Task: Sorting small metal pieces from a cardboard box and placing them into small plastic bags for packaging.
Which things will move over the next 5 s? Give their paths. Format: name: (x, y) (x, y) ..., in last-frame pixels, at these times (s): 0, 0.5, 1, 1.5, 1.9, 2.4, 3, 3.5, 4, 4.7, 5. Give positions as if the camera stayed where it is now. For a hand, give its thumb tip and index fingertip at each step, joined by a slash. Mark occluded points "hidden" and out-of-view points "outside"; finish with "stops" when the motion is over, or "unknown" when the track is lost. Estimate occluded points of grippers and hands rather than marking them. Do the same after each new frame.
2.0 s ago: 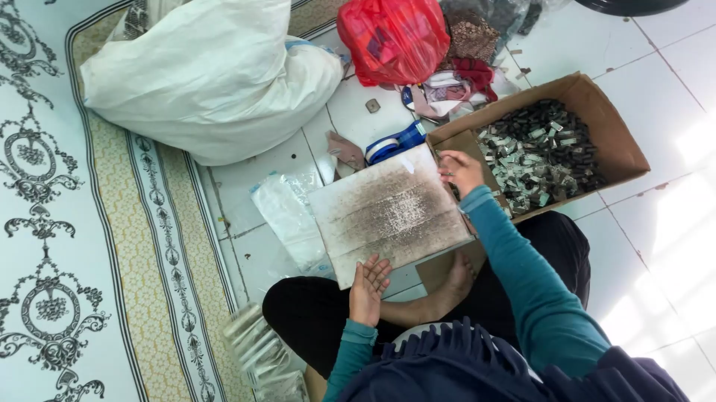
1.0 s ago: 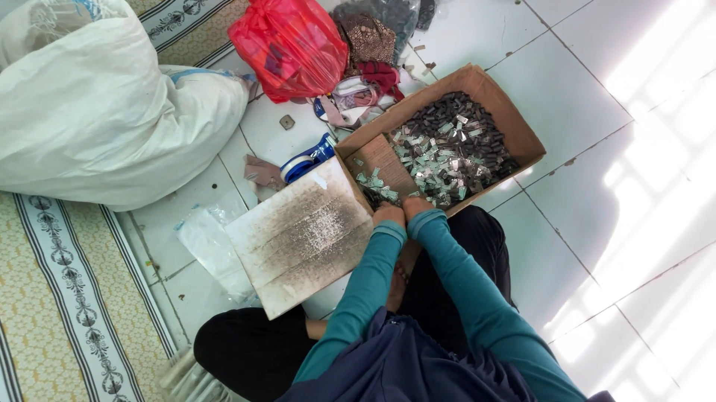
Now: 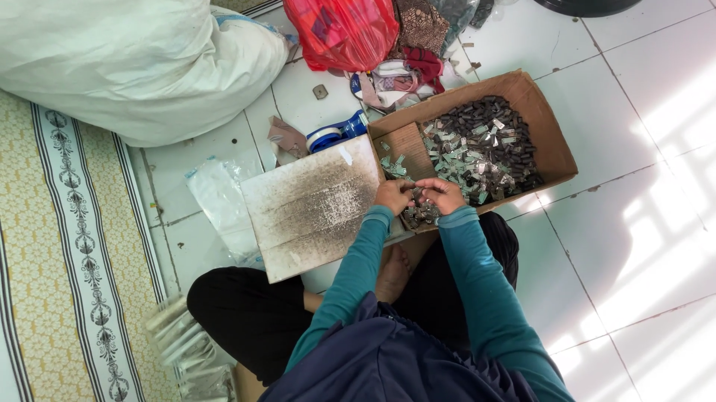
small greenish metal piece: hidden hidden hidden (422, 199) (426, 196) (427, 195) (415, 197) (338, 212) (336, 229) stops
left hand: (410, 194)/(414, 188) (412, 192)/(414, 188) (413, 195)/(416, 191) (413, 205)/(417, 197) (415, 204)/(418, 197) (416, 204)/(419, 198) (407, 206)/(407, 203) (327, 227)/(323, 213) (423, 213)/(422, 206) (418, 208)/(419, 193) (415, 202)/(416, 197)
right hand: (424, 192)/(419, 183) (422, 189)/(417, 178) (423, 194)/(419, 181) (425, 201)/(420, 186) (421, 206)/(420, 187) (429, 204)/(422, 187) (409, 207)/(407, 198) (360, 217)/(354, 213) (434, 196)/(437, 190) (431, 199)/(429, 196) (427, 200)/(426, 198)

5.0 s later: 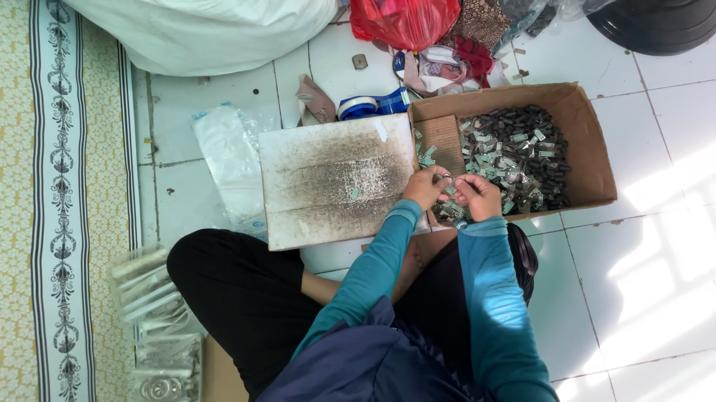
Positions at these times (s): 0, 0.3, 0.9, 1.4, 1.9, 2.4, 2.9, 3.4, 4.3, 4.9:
small greenish metal piece: (446, 181) (429, 182) (334, 179) stops
small greenish metal piece: hidden hidden hidden hidden hidden (450, 188) (451, 181) (452, 180) (350, 187) (337, 199)
left hand: (447, 180)/(447, 176) (426, 183)/(425, 181) (419, 174)/(425, 162) (441, 202)/(437, 200) (442, 181)/(446, 173) (448, 181)/(448, 181) (448, 182)/(451, 178) (450, 181)/(454, 172) (363, 177)/(368, 168) (450, 207)/(446, 200)
right hand: (458, 182)/(457, 179) (434, 182)/(433, 179) (445, 172)/(444, 166) (449, 193)/(451, 189) (458, 179)/(457, 175) (461, 176)/(463, 169) (455, 179)/(459, 174) (461, 174)/(460, 173) (407, 175)/(405, 168) (458, 197)/(461, 199)

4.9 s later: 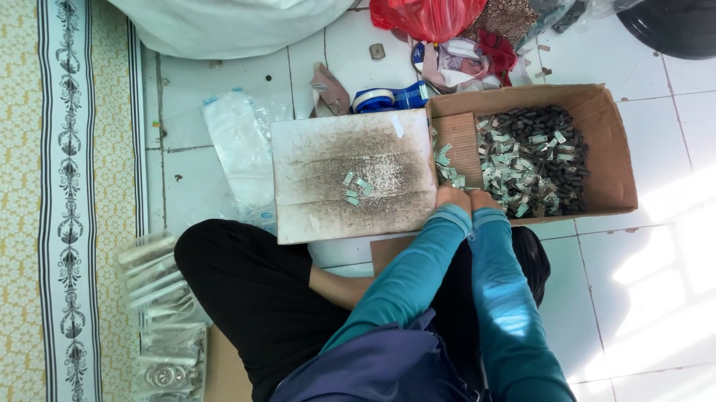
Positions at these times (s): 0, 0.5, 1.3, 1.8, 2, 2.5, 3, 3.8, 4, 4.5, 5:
left hand: (461, 211)/(456, 203) (462, 198)/(459, 195) (373, 182)/(372, 169) (458, 214)/(460, 208) (447, 213)/(445, 211) (454, 191)/(453, 180) (402, 193)/(408, 182) (455, 213)/(450, 209) (454, 207)/(451, 208) (456, 191)/(462, 172) (389, 187)/(386, 176)
right hand: (468, 200)/(471, 202) (466, 194)/(464, 186) (390, 193)/(387, 185) (463, 200)/(464, 197) (461, 203)/(463, 204) (464, 191)/(463, 190) (409, 194)/(408, 188) (458, 203)/(460, 204) (466, 200)/(462, 201) (476, 190)/(474, 180) (406, 192)/(400, 185)

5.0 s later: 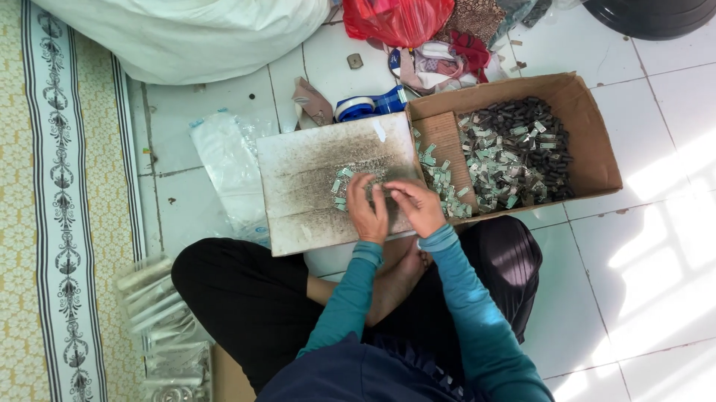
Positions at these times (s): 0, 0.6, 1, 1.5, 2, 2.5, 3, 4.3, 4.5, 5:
left hand: (378, 185)/(375, 174) (445, 186)/(451, 180) (437, 178)/(438, 178) (438, 175)/(443, 168) (435, 170)/(442, 165) (437, 169)/(443, 165) (438, 169)/(443, 162) (445, 195)/(445, 194) (444, 193)/(443, 195) (443, 179)/(442, 180)
right hand: (396, 188)/(389, 181) (446, 191)/(448, 185) (449, 178)/(450, 177) (442, 191)/(441, 187) (444, 186)/(443, 182) (442, 185)/(445, 173) (450, 169)/(445, 163) (451, 201)/(453, 197) (451, 198)/(449, 197) (451, 185)/(452, 183)

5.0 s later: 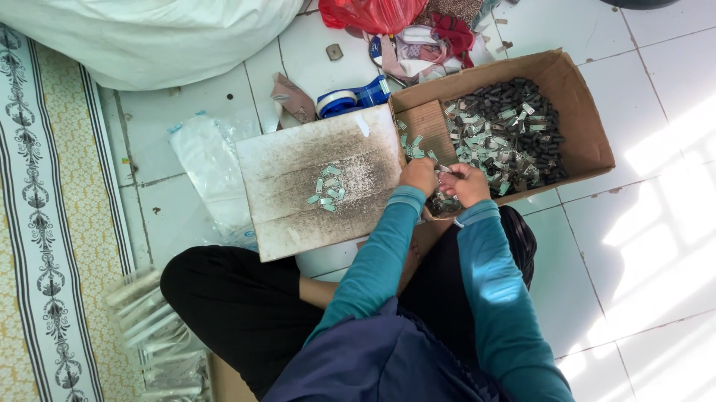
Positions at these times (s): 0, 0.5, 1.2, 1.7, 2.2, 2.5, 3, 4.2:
left hand: (434, 170)/(433, 171) (431, 173)/(425, 176) (344, 187)/(343, 183) (427, 179)/(435, 169) (437, 197)/(434, 196) (442, 191)/(440, 193) (449, 177)/(450, 164) (443, 177)/(442, 177)
right hand: (443, 176)/(444, 173) (436, 173)/(437, 169) (363, 187)/(361, 183) (440, 166)/(437, 158) (451, 195)/(451, 197) (452, 188)/(454, 194) (458, 170)/(458, 163) (452, 173)/(455, 173)

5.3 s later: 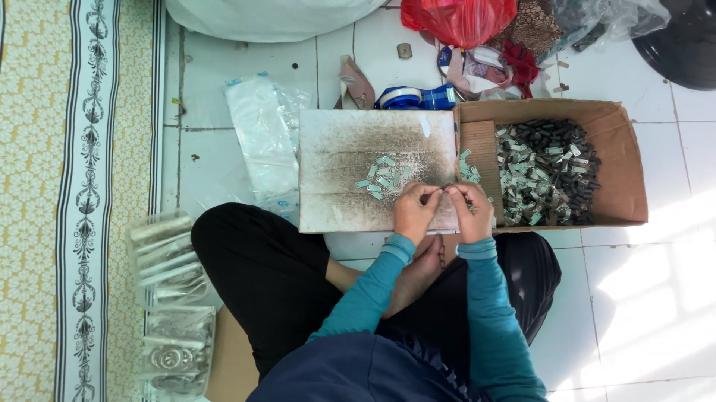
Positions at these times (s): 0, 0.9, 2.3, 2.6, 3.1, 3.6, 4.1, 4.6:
left hand: (439, 194)/(437, 191) (467, 203)/(466, 208) (480, 198)/(475, 195) (465, 200)/(461, 196) (400, 177)/(406, 162) (470, 223)/(467, 221) (471, 208)/(466, 211) (482, 204)/(487, 200)
right hand: (453, 189)/(450, 189) (477, 202)/(477, 197) (491, 191)/(495, 179) (475, 191)/(478, 180) (446, 183)/(443, 176) (474, 217)/(478, 211) (474, 213)/(478, 218) (486, 204)/(488, 201)

